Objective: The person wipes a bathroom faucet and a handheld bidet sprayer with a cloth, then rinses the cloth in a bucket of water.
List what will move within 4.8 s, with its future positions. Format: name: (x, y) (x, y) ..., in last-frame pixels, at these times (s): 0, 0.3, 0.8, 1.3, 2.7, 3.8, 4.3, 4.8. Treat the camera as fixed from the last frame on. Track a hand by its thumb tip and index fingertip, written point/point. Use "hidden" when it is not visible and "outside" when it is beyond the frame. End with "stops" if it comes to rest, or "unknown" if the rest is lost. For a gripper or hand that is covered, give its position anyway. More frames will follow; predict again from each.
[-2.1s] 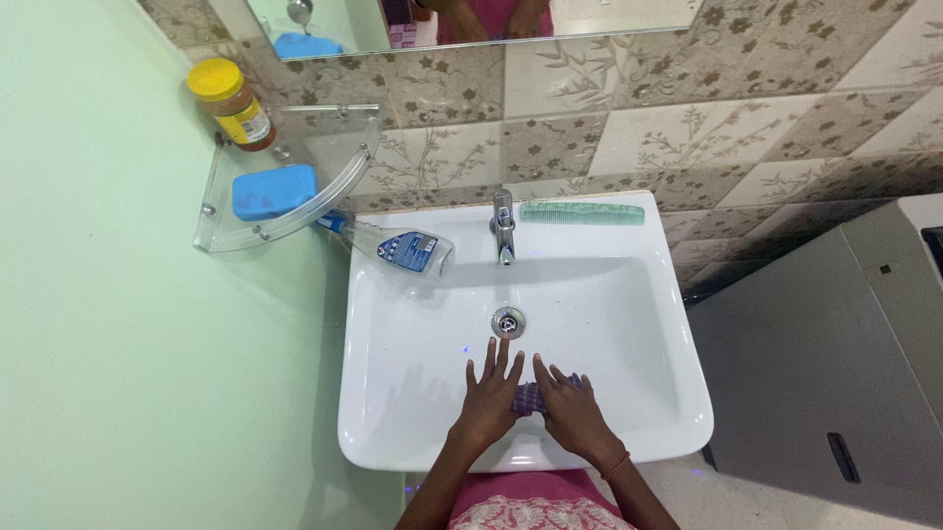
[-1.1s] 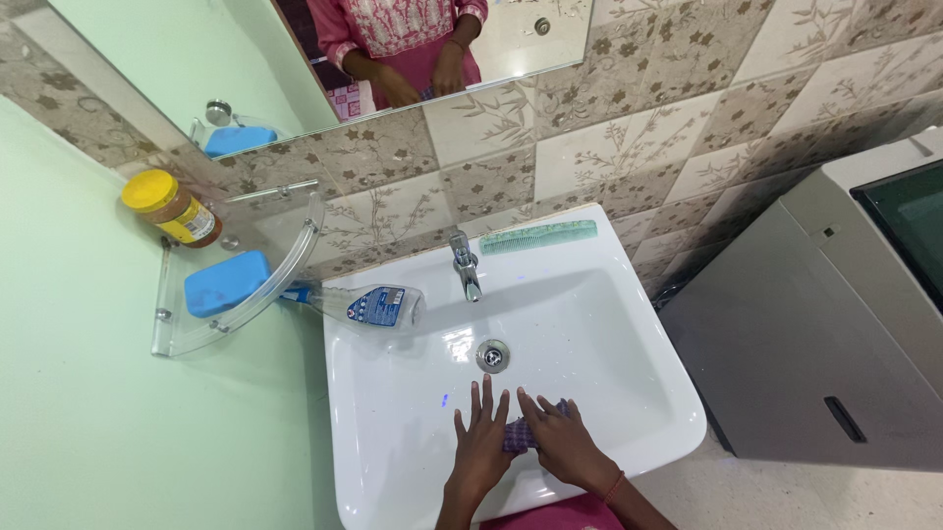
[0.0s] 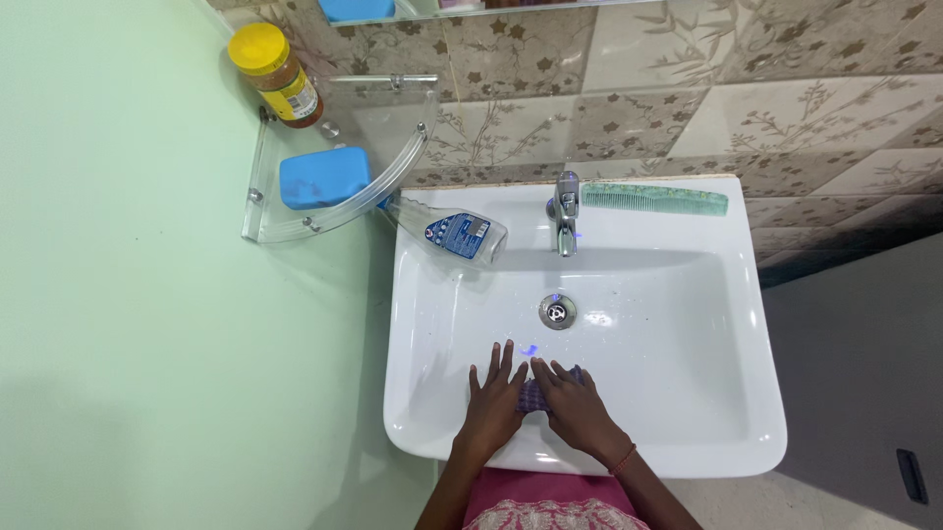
purple checkered cloth: (533, 396) (544, 389) (567, 312) (563, 232) (573, 254) (569, 177) (572, 184) (587, 190)
left hand: (518, 415)/(523, 363) (525, 404)/(533, 357) (544, 323)/(557, 282) (548, 260)/(547, 204) (559, 252)/(559, 202) (549, 197)/(557, 151) (554, 207)/(558, 188) (560, 201)/(569, 174)
right hand: (554, 411)/(539, 359) (562, 403)/(546, 353) (592, 327)/(568, 279) (573, 241)/(563, 198) (583, 256)/(580, 210) (582, 186)/(566, 162) (585, 195)/(573, 197) (588, 200)/(585, 177)

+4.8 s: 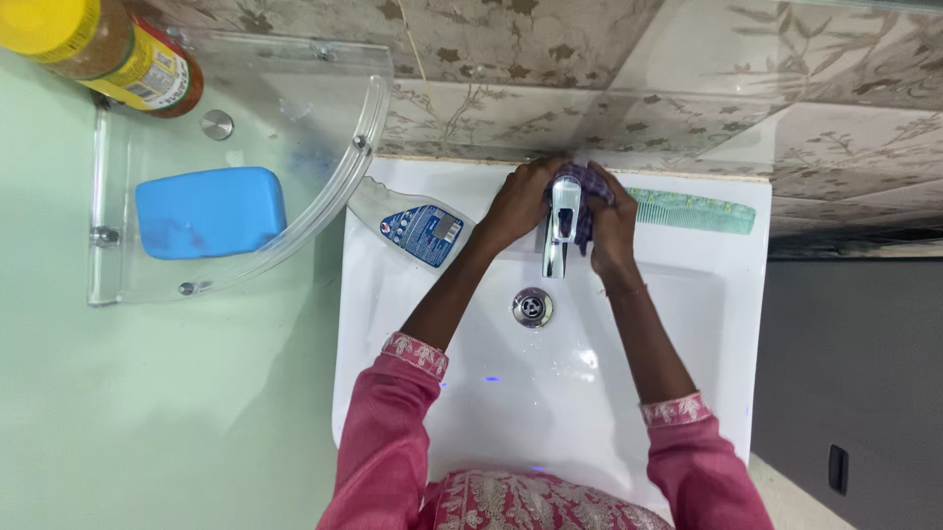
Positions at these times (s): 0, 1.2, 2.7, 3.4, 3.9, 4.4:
purple checkered cloth: (586, 184) (574, 169) (563, 271) outside outside outside
left hand: (551, 194)/(568, 161) (530, 216)/(537, 164) (523, 282)/(545, 235) outside outside outside
right hand: (586, 198)/(587, 166) (582, 174)/(570, 151) (580, 288)/(569, 253) outside outside outside

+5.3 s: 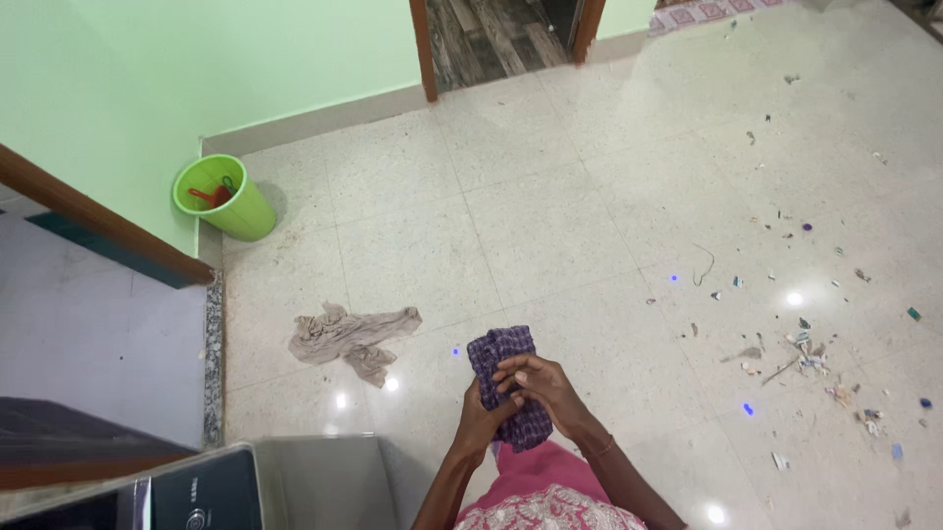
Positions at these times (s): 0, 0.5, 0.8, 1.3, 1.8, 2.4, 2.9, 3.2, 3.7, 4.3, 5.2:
purple checkered cloth: (504, 375) (425, 218) (366, 147) (214, 131) (13, 149) outside outside outside outside outside outside
left hand: (522, 402)/(512, 375) (442, 239)/(442, 231) (379, 159)/(379, 157) (208, 134)/(217, 141) (18, 157)/(16, 160) outside outside outside outside outside outside
right hand: (516, 375)/(500, 370) (419, 222)/(411, 223) (362, 125)/(358, 122) (217, 113)/(218, 120) (14, 131)/(11, 134) outside outside outside outside outside outside

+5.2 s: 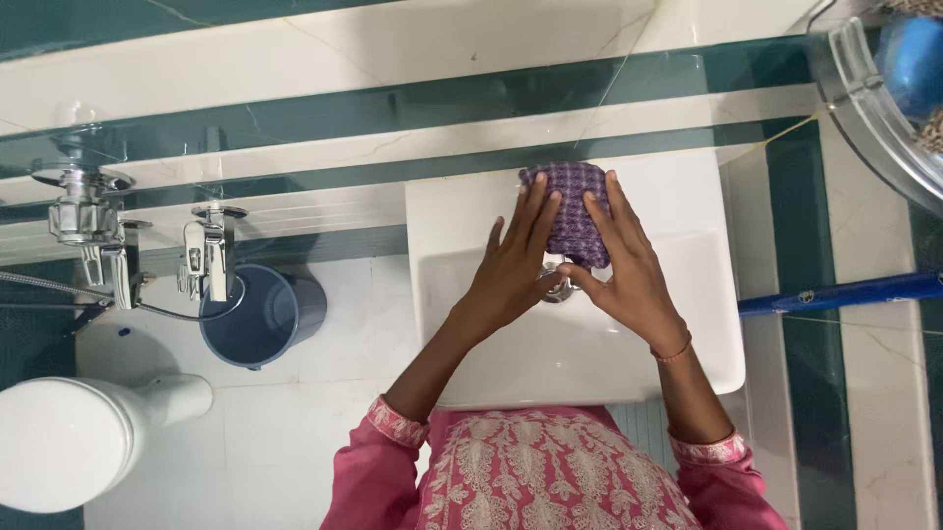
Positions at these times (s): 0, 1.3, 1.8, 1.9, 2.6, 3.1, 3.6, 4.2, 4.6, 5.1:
purple checkered cloth: (570, 211) (571, 257) (579, 303) (584, 328) (556, 189) (571, 181) (555, 199) (602, 172) (581, 206) (580, 279)
left hand: (565, 278)/(554, 193) (548, 286)/(551, 240) (549, 331)/(564, 291) (551, 354)/(564, 312) (545, 211)/(555, 181) (552, 207)/(592, 173) (561, 252)/(543, 182) (561, 184)/(604, 133) (539, 248)/(576, 200) (543, 308)/(579, 288)
right hand: (557, 271)/(582, 194) (604, 277)/(578, 242) (604, 335)/(589, 290) (609, 364)/(584, 314) (566, 183)/(544, 170) (595, 232)/(597, 203) (578, 167)/(559, 154) (633, 204)/(635, 168) (606, 251)/(599, 214) (599, 311)/(590, 283)

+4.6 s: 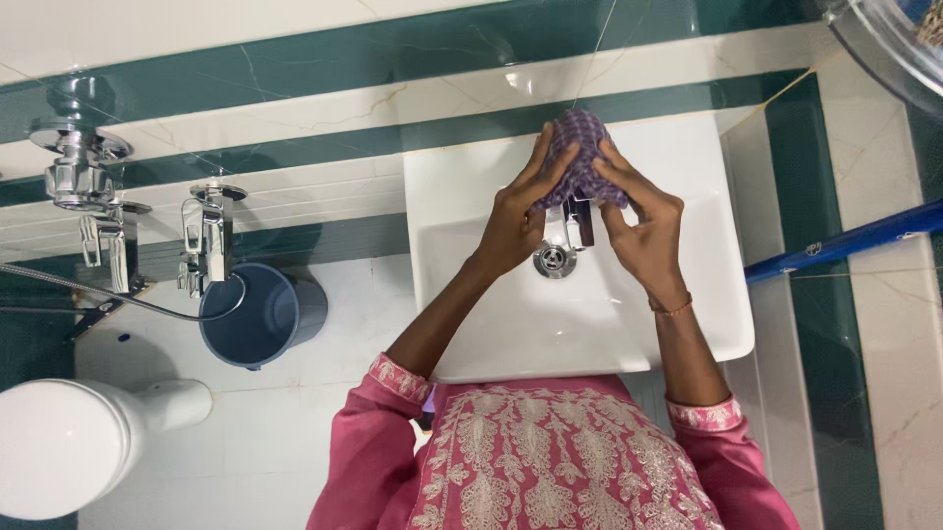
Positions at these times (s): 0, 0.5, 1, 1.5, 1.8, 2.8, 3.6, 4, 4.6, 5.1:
purple checkered cloth: (579, 156) (580, 240) (575, 212) (506, 314) (390, 335) (92, 184) (109, 167) (112, 171) (126, 158) (116, 163)
left hand: (537, 206)/(573, 146) (543, 275)/(579, 246) (561, 236)/(576, 192) (497, 347)/(492, 287) (391, 362)/(364, 313) (126, 213)/(80, 160) (121, 183)/(30, 137) (123, 205)/(58, 143) (184, 213)/(218, 180) (107, 181)/(19, 136)
right hand: (605, 204)/(597, 161) (601, 274)/(591, 243) (600, 231)/(602, 199) (533, 336)/(528, 298) (423, 345)/(401, 315) (111, 206)/(13, 163) (115, 199)/(133, 160) (108, 189)/(104, 144) (87, 217)/(40, 210) (157, 204)/(145, 159)

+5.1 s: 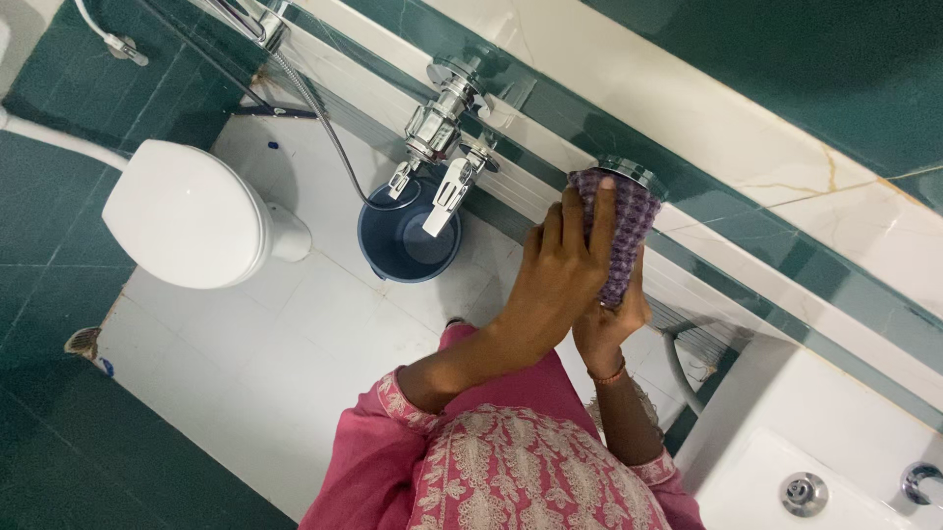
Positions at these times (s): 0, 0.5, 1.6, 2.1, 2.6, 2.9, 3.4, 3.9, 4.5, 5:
purple checkered cloth: (619, 228) (588, 267) (448, 133) (459, 146) (442, 148) (449, 160) (440, 105) (485, 126) (442, 119) (448, 159)
left hand: (594, 235)/(600, 176) (543, 274)/(561, 209) (439, 182)/(446, 135) (423, 153)/(427, 79) (447, 183)/(436, 127) (427, 170)/(406, 98) (422, 145)/(421, 61) (442, 136)/(466, 81) (433, 156)/(449, 120) (447, 201)/(458, 180)
right hand: (589, 260)/(637, 236) (580, 302)/(621, 274) (440, 155)/(425, 100) (450, 199)/(481, 157) (436, 176)/(433, 138) (454, 200)/(472, 183) (450, 158)/(442, 87) (458, 172)/(476, 160) (429, 150)/(416, 84) (407, 188)/(390, 151)

